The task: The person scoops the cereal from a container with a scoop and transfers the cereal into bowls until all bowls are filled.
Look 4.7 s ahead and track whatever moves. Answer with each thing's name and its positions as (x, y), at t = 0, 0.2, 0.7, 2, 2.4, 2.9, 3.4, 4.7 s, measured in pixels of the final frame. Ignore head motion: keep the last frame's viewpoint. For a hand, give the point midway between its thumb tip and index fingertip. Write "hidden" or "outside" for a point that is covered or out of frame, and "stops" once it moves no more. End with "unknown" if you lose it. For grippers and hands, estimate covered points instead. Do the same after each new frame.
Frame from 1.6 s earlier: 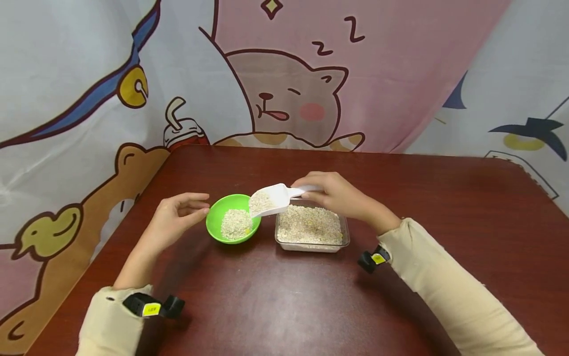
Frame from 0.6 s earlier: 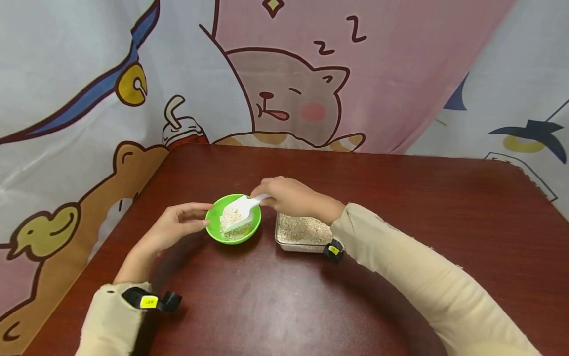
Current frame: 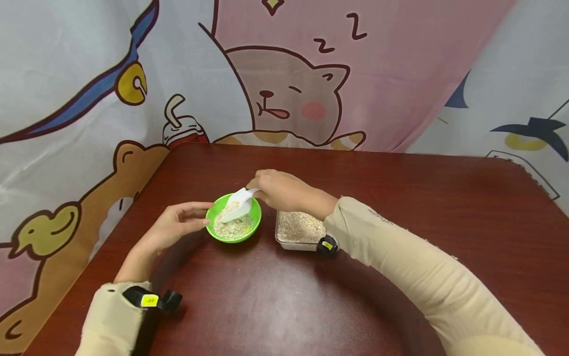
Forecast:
white plastic scoop: (239, 204) (242, 200) (247, 196) (275, 188) (299, 186) (317, 192) (328, 207) (312, 220)
right hand: (256, 196) (256, 191) (261, 189) (293, 179) (319, 177) (336, 182) (343, 195) (334, 214)

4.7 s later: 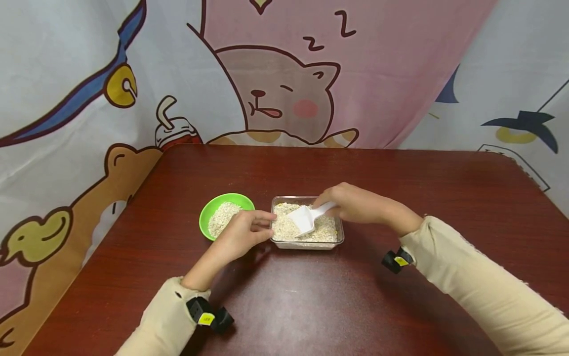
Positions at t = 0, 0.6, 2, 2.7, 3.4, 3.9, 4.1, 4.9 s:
white plastic scoop: (305, 219) (303, 220) (318, 205) (306, 195) (280, 197) (266, 199) (263, 200) (258, 199)
left hand: (282, 226) (281, 226) (281, 227) (253, 218) (207, 212) (209, 220) stops
right hand: (327, 212) (323, 213) (344, 202) (333, 193) (307, 192) (290, 192) (285, 192) (277, 189)

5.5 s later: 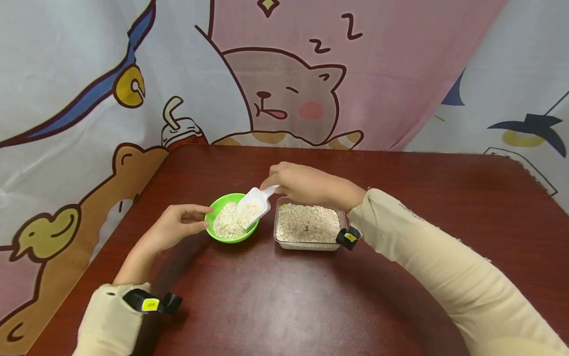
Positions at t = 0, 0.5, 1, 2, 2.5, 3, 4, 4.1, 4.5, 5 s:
white plastic scoop: (255, 205) (250, 208) (254, 201) (285, 191) (313, 201) (313, 202) (307, 212) stops
left hand: (217, 219) (217, 219) (216, 219) (234, 216) (276, 223) (286, 225) stops
right hand: (274, 195) (270, 197) (274, 197) (308, 183) (333, 192) (329, 194) (325, 206) stops

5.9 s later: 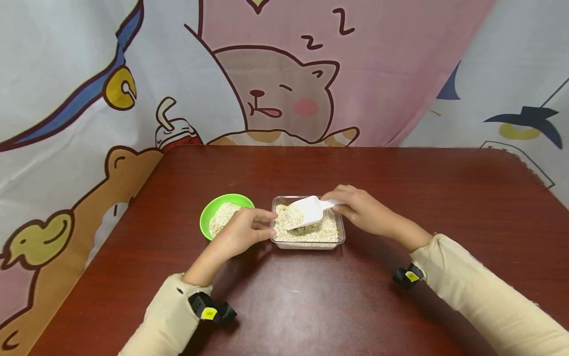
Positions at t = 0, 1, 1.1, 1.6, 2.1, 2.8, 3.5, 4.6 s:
white plastic scoop: (309, 211) (295, 193) (291, 193) (271, 195) (257, 202) (239, 214) (243, 208) (260, 188)
left hand: (283, 226) (259, 219) (252, 218) (218, 215) (205, 219) (209, 220) (211, 220) (206, 218)
right hand: (334, 204) (322, 188) (318, 187) (297, 189) (279, 195) (256, 203) (264, 195) (281, 176)

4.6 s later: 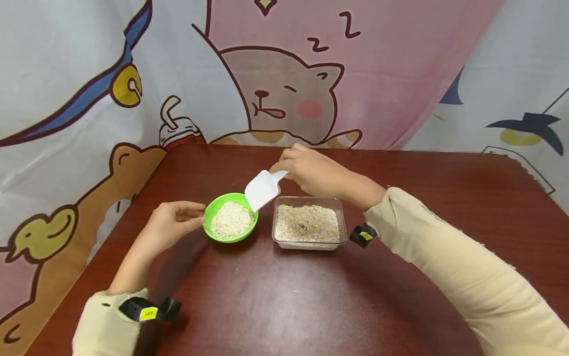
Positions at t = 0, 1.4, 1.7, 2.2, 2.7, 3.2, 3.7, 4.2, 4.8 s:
white plastic scoop: (264, 188) (329, 211) (324, 216) (315, 219) (304, 221) (306, 220) (313, 214) (316, 207) (305, 199)
left hand: (210, 216) (284, 226) (284, 225) (284, 226) (285, 226) (285, 226) (283, 226) (271, 221) (242, 215)
right hand: (285, 176) (348, 199) (341, 205) (335, 209) (325, 214) (329, 212) (338, 207) (341, 199) (328, 191)

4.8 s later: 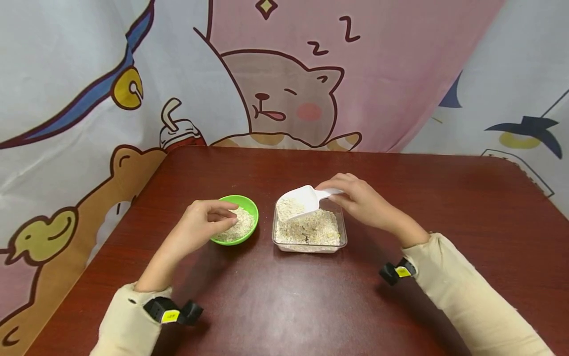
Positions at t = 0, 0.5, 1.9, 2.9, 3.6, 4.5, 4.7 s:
white plastic scoop: (305, 201) (284, 196) (258, 192) (242, 194) (253, 188) (305, 200) (307, 203)
left hand: (242, 217) (218, 215) (214, 219) (214, 219) (212, 218) (268, 221) (275, 223)
right hand: (328, 193) (307, 188) (276, 181) (263, 181) (274, 177) (325, 188) (327, 192)

